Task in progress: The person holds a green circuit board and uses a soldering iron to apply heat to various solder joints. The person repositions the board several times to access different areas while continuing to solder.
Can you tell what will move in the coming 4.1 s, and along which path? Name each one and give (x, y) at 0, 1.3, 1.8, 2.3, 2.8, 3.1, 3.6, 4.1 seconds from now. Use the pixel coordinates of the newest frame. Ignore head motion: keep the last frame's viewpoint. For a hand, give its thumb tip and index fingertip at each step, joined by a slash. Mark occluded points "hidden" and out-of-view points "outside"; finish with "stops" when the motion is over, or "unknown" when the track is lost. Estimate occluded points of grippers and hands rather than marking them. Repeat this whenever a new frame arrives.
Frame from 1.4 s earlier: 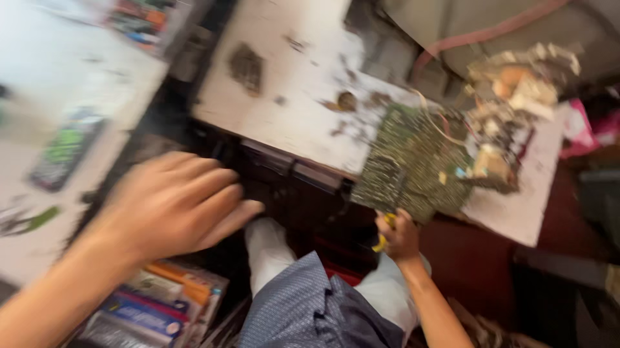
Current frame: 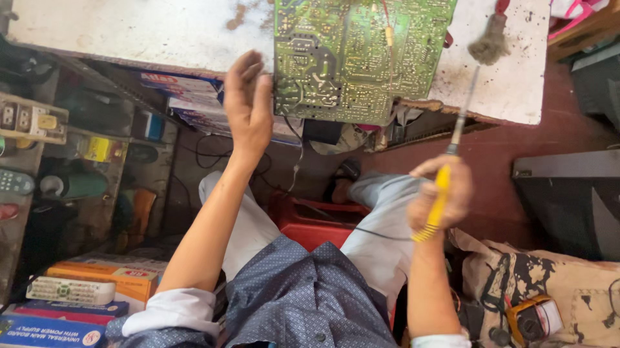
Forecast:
yellow-handled soldering iron: (447, 169) (409, 171) (402, 159) (403, 158) (414, 159) (411, 158) (394, 159) (391, 161)
left hand: (266, 80)/(252, 54) (343, 121)/(267, 71) stops
right hand: (434, 184)/(437, 165) (411, 179)/(420, 166) (403, 166)/(409, 153) (404, 163)/(408, 150) (418, 166)/(421, 154) (417, 163)/(417, 153) (396, 166)/(402, 153) (391, 168)/(400, 156)

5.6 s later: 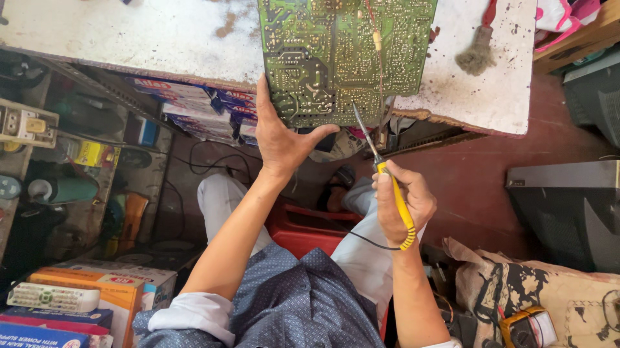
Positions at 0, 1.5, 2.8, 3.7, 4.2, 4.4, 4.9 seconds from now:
yellow-handled soldering iron: (383, 169) (385, 167) (393, 161) (472, 168) (419, 164) (321, 66) outside
large green circuit board: (343, 50) (342, 50) (343, 49) (308, 51) (346, 50) (360, 34) (370, 33)
left hand: (335, 128)/(259, 77) (335, 126)/(259, 74) (336, 127)/(259, 75) (311, 130)/(238, 79) (339, 131)/(268, 80) (348, 124)/(277, 77) (353, 122)/(284, 77)
right hand: (383, 175)/(390, 163) (387, 174)/(391, 162) (410, 161)/(399, 154) (489, 176)/(475, 172) (436, 160)/(426, 150) (308, 66)/(310, 51) outside/(261, 1)

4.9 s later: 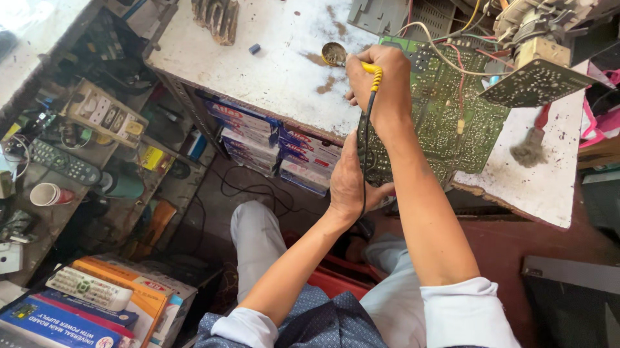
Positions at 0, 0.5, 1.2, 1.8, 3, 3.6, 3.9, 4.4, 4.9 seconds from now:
yellow-handled soldering iron: (360, 66) (440, 161) (425, 233) (424, 231) (424, 231) (422, 232) (422, 231) (498, 253) (502, 258)
large green circuit board: (434, 114) (415, 120) (408, 122) (407, 123) (406, 123) (405, 123) (403, 122) (386, 119) (381, 119)
left hand: (400, 184)/(351, 132) (388, 190)/(337, 130) (384, 186)/(331, 128) (383, 186)/(331, 128) (382, 185)/(330, 128) (382, 186)/(330, 127) (380, 185)/(328, 127) (371, 184)/(319, 124) (365, 183)/(316, 125)
right hand: (349, 55)/(350, 71) (463, 164)/(448, 152) (423, 238)/(434, 228) (421, 235)/(433, 228) (424, 237)/(431, 227) (422, 236)/(429, 227) (422, 233)/(427, 225) (515, 259)/(500, 251) (519, 265)/(503, 259)

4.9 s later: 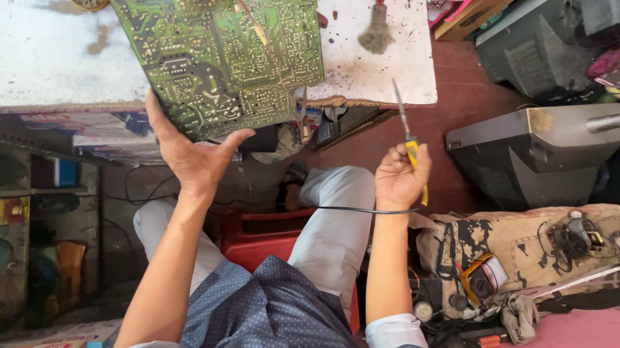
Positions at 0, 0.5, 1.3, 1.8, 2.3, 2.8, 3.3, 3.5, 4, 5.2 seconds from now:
yellow-handled soldering iron: (412, 147) (335, 161) (316, 160) (311, 162) (311, 161) (313, 160) (314, 159) (316, 159) (316, 158) (426, 152)
large green circuit board: (225, 56) (246, 50) (249, 50) (248, 50) (248, 50) (248, 49) (248, 49) (248, 49) (246, 50) (227, 55)
left hand: (249, 135)/(148, 96) (262, 130)/(160, 93) (266, 131)/(164, 92) (266, 131)/(162, 93) (265, 131)/(163, 92) (265, 130)/(164, 93) (265, 131)/(163, 93) (264, 131)/(162, 92) (264, 131)/(161, 92) (254, 133)/(149, 95)
right hand: (426, 147)/(413, 147) (336, 166)/(341, 153) (317, 165)/(322, 154) (311, 165)/(317, 157) (312, 164)/(319, 155) (312, 164)/(319, 155) (315, 164)/(320, 154) (317, 163)/(321, 152) (317, 162)/(320, 150) (444, 154)/(430, 153)

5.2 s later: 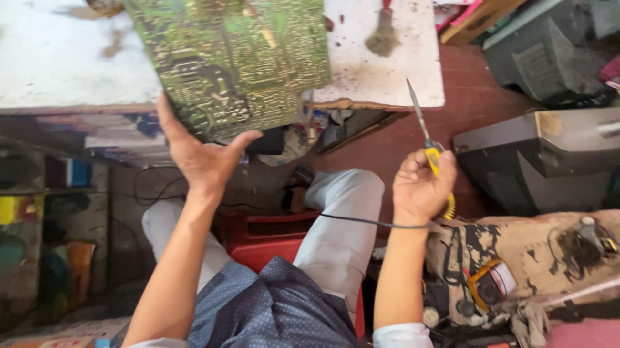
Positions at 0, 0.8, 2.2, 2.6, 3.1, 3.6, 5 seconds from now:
yellow-handled soldering iron: (432, 155) (359, 182) (319, 162) (318, 162) (317, 162) (319, 162) (407, 156)
large green circuit board: (235, 58) (256, 54) (256, 53) (257, 53) (256, 54) (256, 54) (241, 57)
left hand: (260, 135)/(159, 97) (271, 134)/(173, 95) (272, 134)/(173, 96) (272, 133)/(173, 95) (271, 133)/(172, 95) (272, 133)/(173, 95) (263, 136)/(163, 96)
right hand: (450, 157)/(435, 156) (361, 183)/(367, 168) (319, 166)/(324, 155) unknown

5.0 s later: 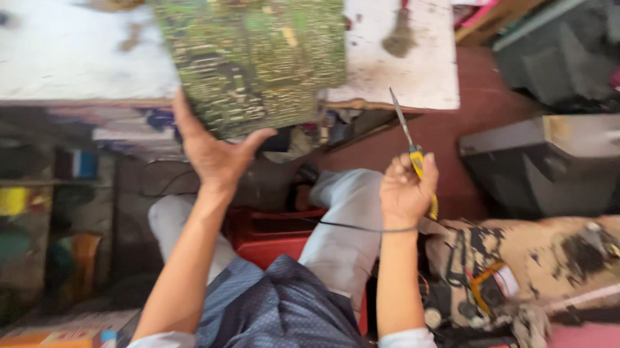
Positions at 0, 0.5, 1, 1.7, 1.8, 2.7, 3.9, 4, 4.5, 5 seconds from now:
yellow-handled soldering iron: (416, 158) (426, 152) (306, 153) (165, 33) (161, 31) (369, 163) (333, 161) stops
large green circuit board: (255, 54) (243, 56) (286, 30) (285, 40) (276, 42) (270, 50) stops
left hand: (273, 134)/(176, 91) (265, 135)/(169, 95) (290, 126)/(212, 86) (221, 108)/(224, 80) (257, 120)/(207, 89) (282, 133)/(189, 93) stops
right hand: (434, 158)/(417, 159) (440, 152)/(426, 152) (317, 160)/(315, 145) (140, 24)/(144, 22) (137, 24)/(143, 18) (371, 170)/(373, 157) (332, 167)/(338, 152) (334, 166)/(339, 150) stops

